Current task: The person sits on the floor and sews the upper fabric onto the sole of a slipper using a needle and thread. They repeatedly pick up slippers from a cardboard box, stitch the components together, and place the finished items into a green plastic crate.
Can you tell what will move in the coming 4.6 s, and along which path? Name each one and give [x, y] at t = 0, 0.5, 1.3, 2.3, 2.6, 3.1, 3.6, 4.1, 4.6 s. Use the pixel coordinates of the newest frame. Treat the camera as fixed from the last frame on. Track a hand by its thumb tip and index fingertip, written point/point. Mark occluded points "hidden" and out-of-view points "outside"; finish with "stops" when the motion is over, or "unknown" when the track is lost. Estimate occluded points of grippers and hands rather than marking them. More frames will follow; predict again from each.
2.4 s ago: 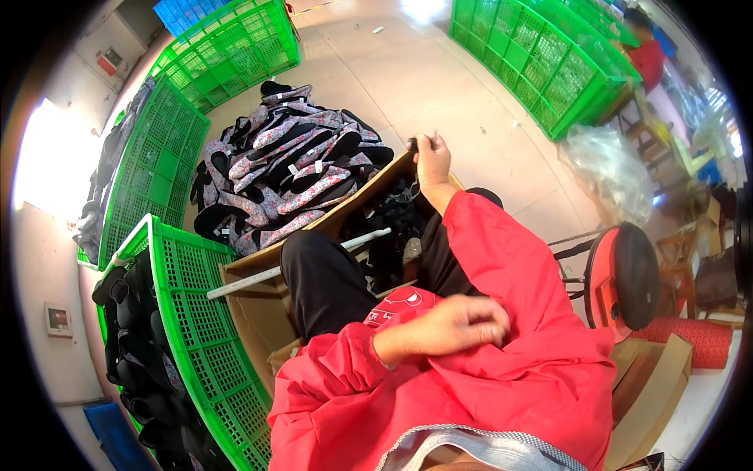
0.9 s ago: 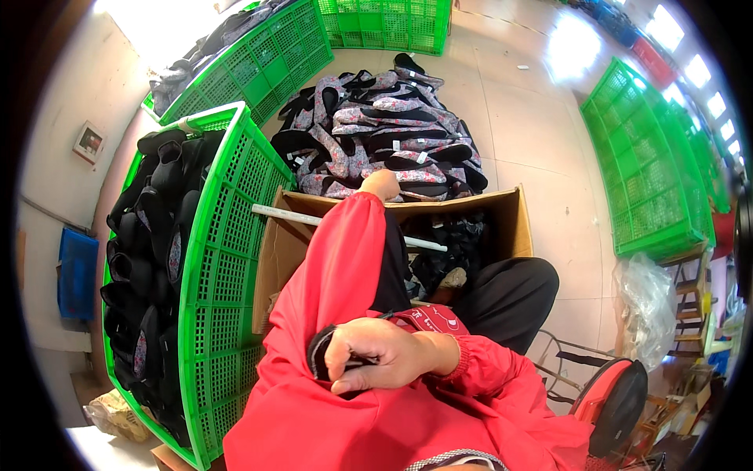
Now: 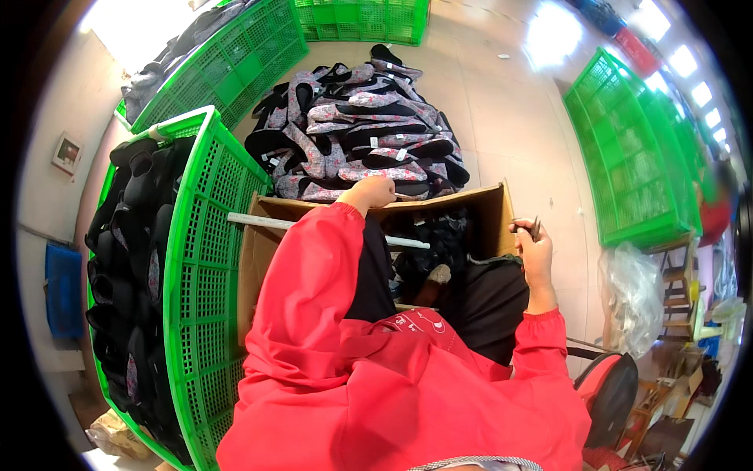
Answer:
small black thread snips: [535, 228] [499, 229] [469, 242] [477, 240] stops
left hand: [393, 198]/[389, 196] [431, 220]/[434, 213] [465, 288]/[479, 265] [470, 295]/[483, 277] stops
right hand: [520, 231]/[517, 224] [487, 242]/[505, 212] [458, 255]/[486, 224] [448, 257]/[487, 215] stops

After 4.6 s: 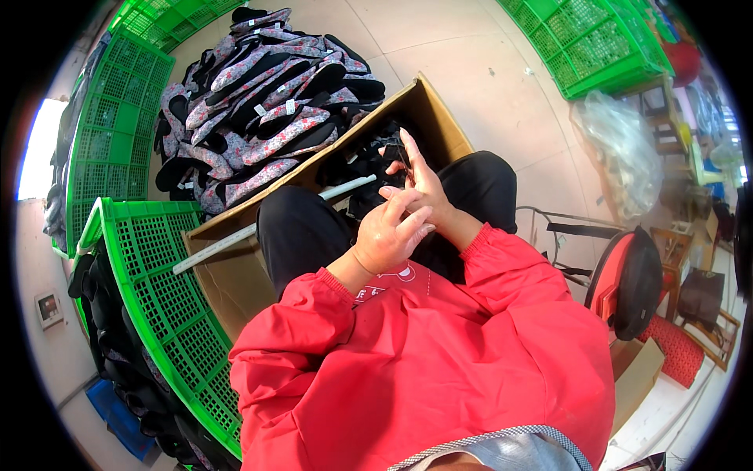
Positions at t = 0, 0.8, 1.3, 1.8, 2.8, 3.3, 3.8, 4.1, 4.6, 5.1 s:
small black thread snips: [405, 161] [401, 163] [401, 168] [400, 167] [415, 165] [434, 154] [426, 156] [397, 175] stops
left hand: [425, 230]/[426, 212] [422, 223]/[425, 202] [424, 216]/[420, 186] [426, 214]/[425, 193] [379, 179]/[371, 149] [346, 176]/[298, 139] [354, 178]/[324, 143] [385, 189]/[382, 169] [411, 210]/[415, 191] [411, 212]/[416, 192]
right hand: [382, 196]/[401, 129] [388, 183]/[405, 135] [395, 189]/[408, 145] [400, 187]/[410, 146] [393, 173]/[422, 129] [409, 159]/[443, 122] [401, 167]/[426, 126] [394, 195]/[396, 152] [398, 199]/[395, 157] [400, 197]/[398, 158]

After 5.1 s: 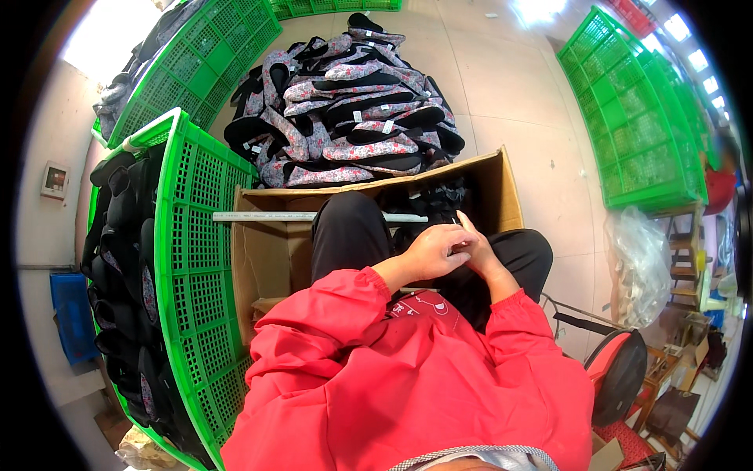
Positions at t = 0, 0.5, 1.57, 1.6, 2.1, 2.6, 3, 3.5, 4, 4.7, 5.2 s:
small black thread snips: [456, 225] [456, 225] [458, 226] [458, 226] [455, 235] [449, 238] [450, 236] [450, 257] [417, 283] [412, 286] [409, 287]
floral slipper upper with black lining: [372, 150] [372, 150] [372, 150] [372, 150] [372, 150] [384, 154] [359, 158] [362, 278] [363, 303] [361, 298] [358, 298]
left hand: [465, 257]/[476, 243] [466, 257]/[474, 244] [466, 265]/[477, 253] [466, 265]/[476, 253] [394, 177]/[399, 166] [368, 156]/[361, 150] [351, 165]/[339, 162] [353, 307]/[337, 308] [368, 318]/[364, 306] [382, 308]/[393, 299] [377, 304]/[376, 294]
right hand: [450, 244]/[460, 210] [450, 241]/[462, 210] [455, 241]/[466, 210] [455, 241]/[466, 211] [445, 245]/[453, 217] [442, 247]/[442, 224] [443, 245]/[442, 226] [438, 264]/[429, 262] [405, 293]/[400, 289] [401, 296]/[394, 292] [400, 295]/[393, 290]

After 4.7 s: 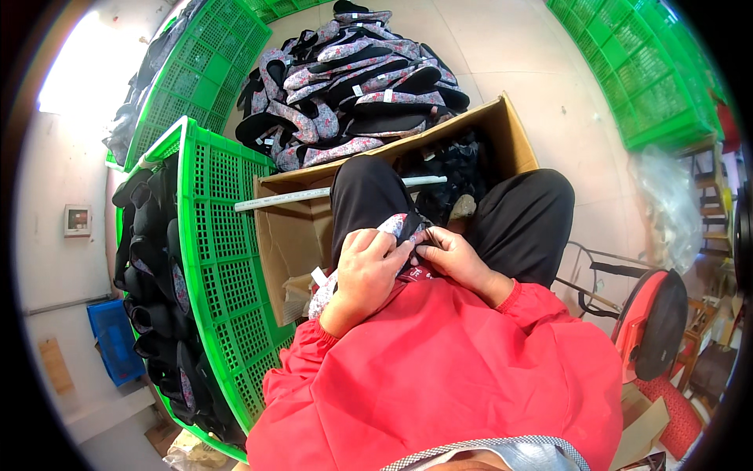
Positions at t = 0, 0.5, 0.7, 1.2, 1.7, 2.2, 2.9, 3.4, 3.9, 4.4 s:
small black thread snips: [429, 237] [427, 238] [427, 238] [427, 240] [431, 236] [433, 231] [408, 251] [406, 247] [405, 244] [416, 254]
floral slipper upper with black lining: [379, 253] [376, 254] [376, 254] [374, 256] [374, 256] [372, 257] [363, 261] [361, 260] [361, 259] [370, 263]
left hand: [399, 259]/[408, 248] [395, 256]/[391, 246] [394, 255]/[394, 242] [386, 256]/[385, 251] [388, 245]/[388, 233] [387, 254]/[387, 250] [391, 258]/[391, 251] [394, 258]/[393, 252] [394, 256]/[394, 249] [387, 250]/[386, 248]
right hand: [420, 247]/[412, 244] [419, 247]/[411, 243] [419, 249]/[411, 245] [420, 250]/[412, 245] [423, 248]/[415, 245] [447, 228]/[430, 231] [422, 251]/[420, 249] [413, 249]/[418, 245] [412, 248]/[418, 243] [423, 260]/[420, 251]

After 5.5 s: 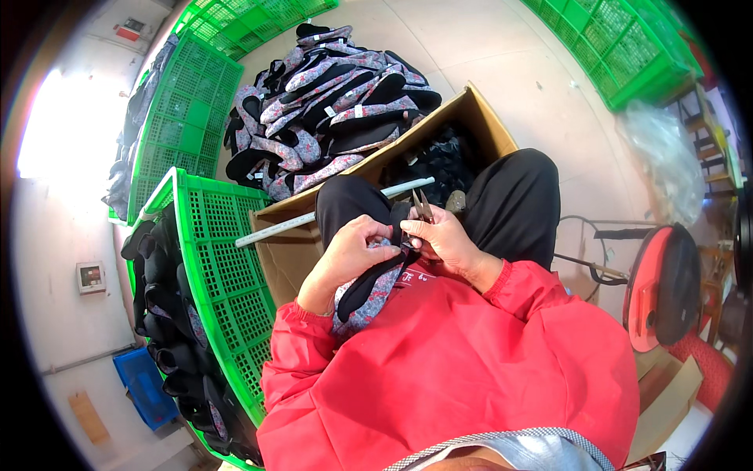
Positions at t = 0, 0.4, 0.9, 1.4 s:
small black thread snips: [422, 208] [427, 204] [411, 239] [407, 234]
left hand: [392, 251]/[388, 239] [392, 235]/[384, 240] [396, 225]/[396, 232] [402, 225]/[400, 234]
right hand: [408, 221]/[412, 225] [430, 208]/[420, 213] [417, 237]/[416, 247] [411, 235]/[415, 246]

